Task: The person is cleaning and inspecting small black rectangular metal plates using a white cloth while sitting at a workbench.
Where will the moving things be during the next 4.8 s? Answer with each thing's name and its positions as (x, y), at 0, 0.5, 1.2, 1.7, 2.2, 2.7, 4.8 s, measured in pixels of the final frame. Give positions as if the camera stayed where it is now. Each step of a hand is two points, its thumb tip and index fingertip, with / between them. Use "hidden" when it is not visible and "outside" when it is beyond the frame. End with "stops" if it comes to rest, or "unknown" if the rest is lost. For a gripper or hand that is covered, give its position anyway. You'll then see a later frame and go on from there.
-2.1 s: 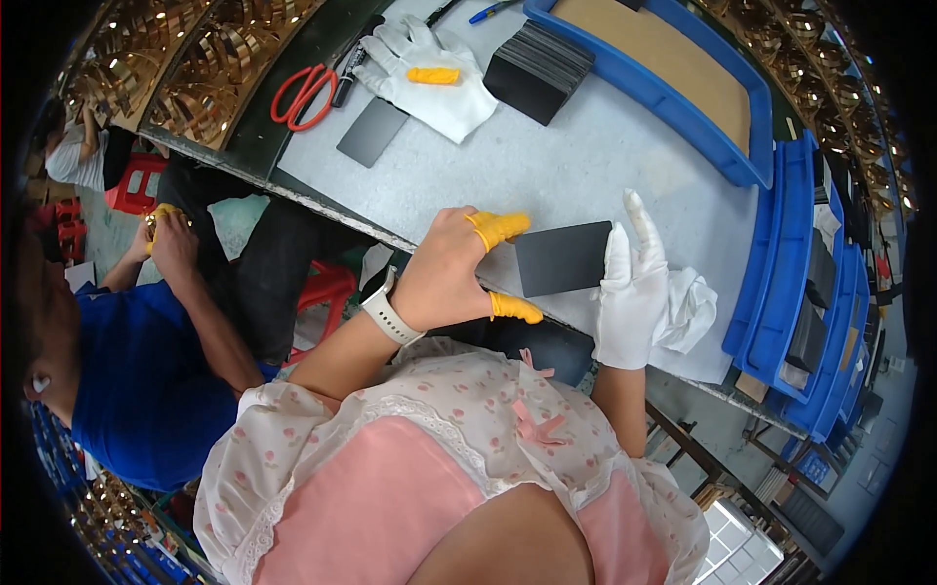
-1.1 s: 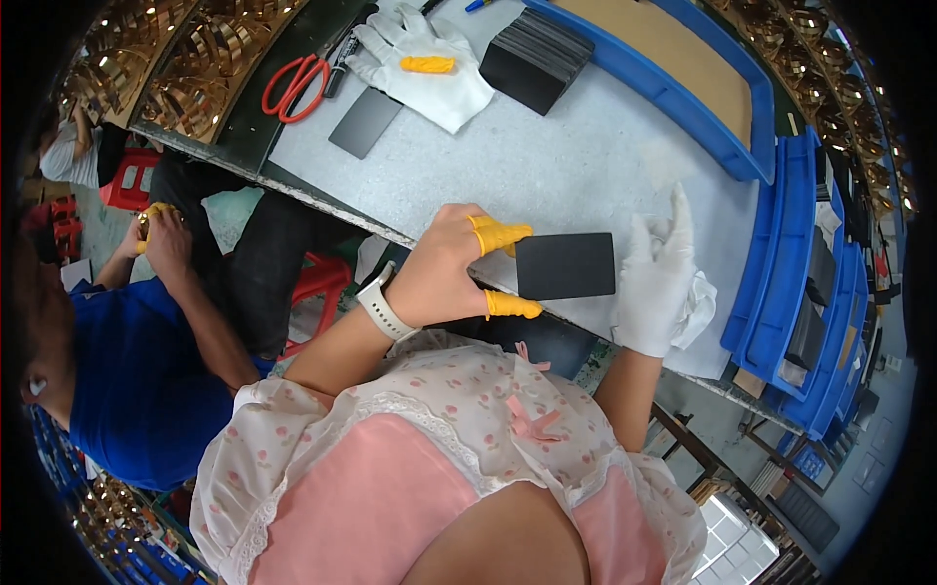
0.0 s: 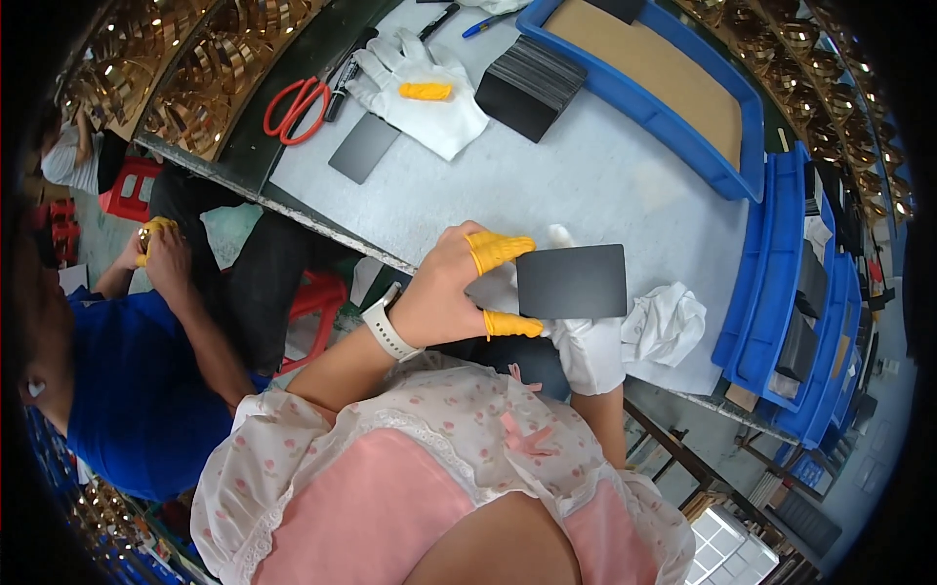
black rectangular metal plate: (571, 282) (588, 203) (609, 8) (616, 0) stops
thick stack of black metal plates: hidden hidden hidden (847, 290) (823, 303) (804, 262) hidden
left hand: (518, 321)/(521, 241) (518, 291)/(516, 210) (473, 257)/(471, 221) (464, 234)/(468, 209) (465, 238)/(467, 216) (480, 239)/(483, 216) (486, 242)/(489, 217)
right hand: (545, 270)/(559, 227) (605, 219)/(638, 170) (626, 6)/(638, 2) (740, 122)/(755, 98) (808, 301)/(818, 298) (789, 253)/(810, 267) (788, 235)/(809, 260)

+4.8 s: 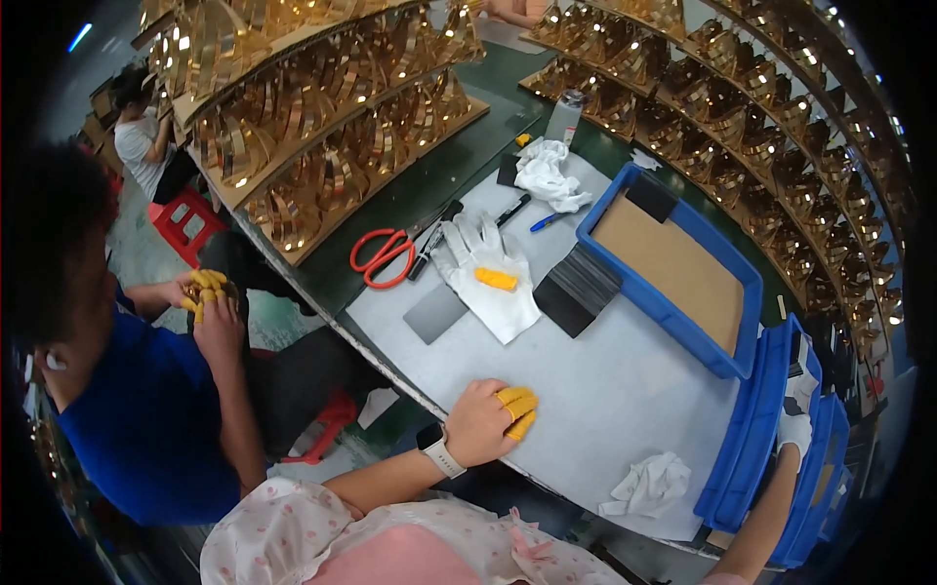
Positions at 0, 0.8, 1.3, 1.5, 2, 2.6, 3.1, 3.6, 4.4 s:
thick stack of black metal plates: hidden hidden hidden (842, 389) (714, 379) (677, 388) (689, 390) stops
right hand: (777, 399)/(797, 415) (774, 400)/(798, 420) (786, 404)/(805, 418) (825, 381)/(841, 390) (697, 394)/(734, 362) (657, 404)/(693, 374) (664, 405)/(708, 362) (652, 388)/(728, 396) (645, 442)/(693, 419)

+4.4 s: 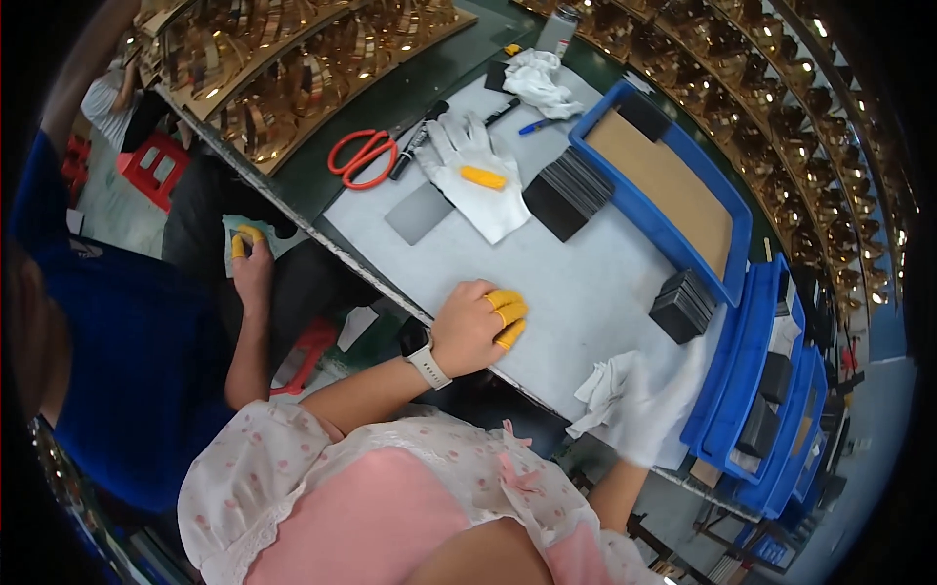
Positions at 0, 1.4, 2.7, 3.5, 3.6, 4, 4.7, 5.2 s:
thin stack of black metal plates: hidden (694, 336) (593, 337) (569, 357) (567, 356) (596, 357) (572, 330) (572, 330)
left hand: (509, 317)/(513, 301) (505, 319)/(512, 302) (553, 346)/(569, 289) (512, 342)/(560, 296) (512, 343)/(557, 296) (540, 355)/(566, 308) (536, 361)/(559, 281) (527, 371)/(551, 289)
right hand: (637, 353)/(685, 333) (660, 304)/(724, 338) (618, 341)/(640, 322) (620, 339)/(638, 318) (622, 339)/(641, 320) (623, 341)/(641, 324) (677, 348)/(678, 316) (639, 317)/(642, 299)

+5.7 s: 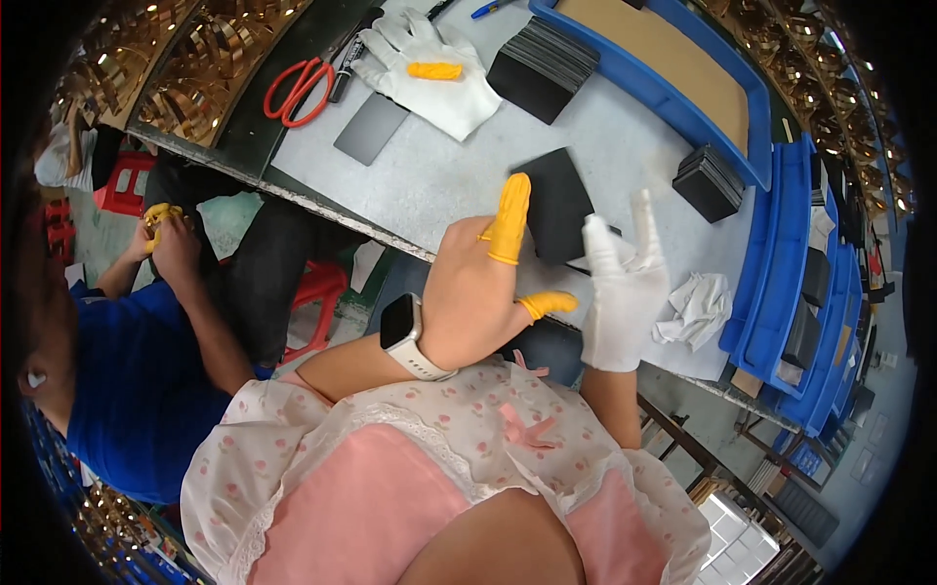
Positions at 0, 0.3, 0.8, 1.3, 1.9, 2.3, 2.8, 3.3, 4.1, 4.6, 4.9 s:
black rectangular metal plate: (555, 205) (565, 225) (557, 272) (549, 252) (523, 222) (571, 206) (562, 255) (556, 264) (556, 240) stops
left hand: (544, 296)/(509, 175) (531, 271)/(519, 156) (523, 308)/(531, 182) (511, 284)/(501, 204) (487, 260)/(461, 187) (522, 281)/(508, 176) (518, 306)/(530, 218) (516, 304)/(535, 223) (508, 280)/(505, 201) (526, 285)/(506, 186) (522, 275)/(502, 187)
right hand: (578, 213)/(624, 186) (519, 225)/(543, 199) (592, 197)/(622, 166) (591, 188)/(584, 170) (605, 239)/(621, 168) (526, 232)/(532, 211) (681, 199)/(711, 179) (586, 213)/(595, 185) (567, 221)/(638, 164) (593, 194)/(606, 158) (656, 198)/(648, 166)

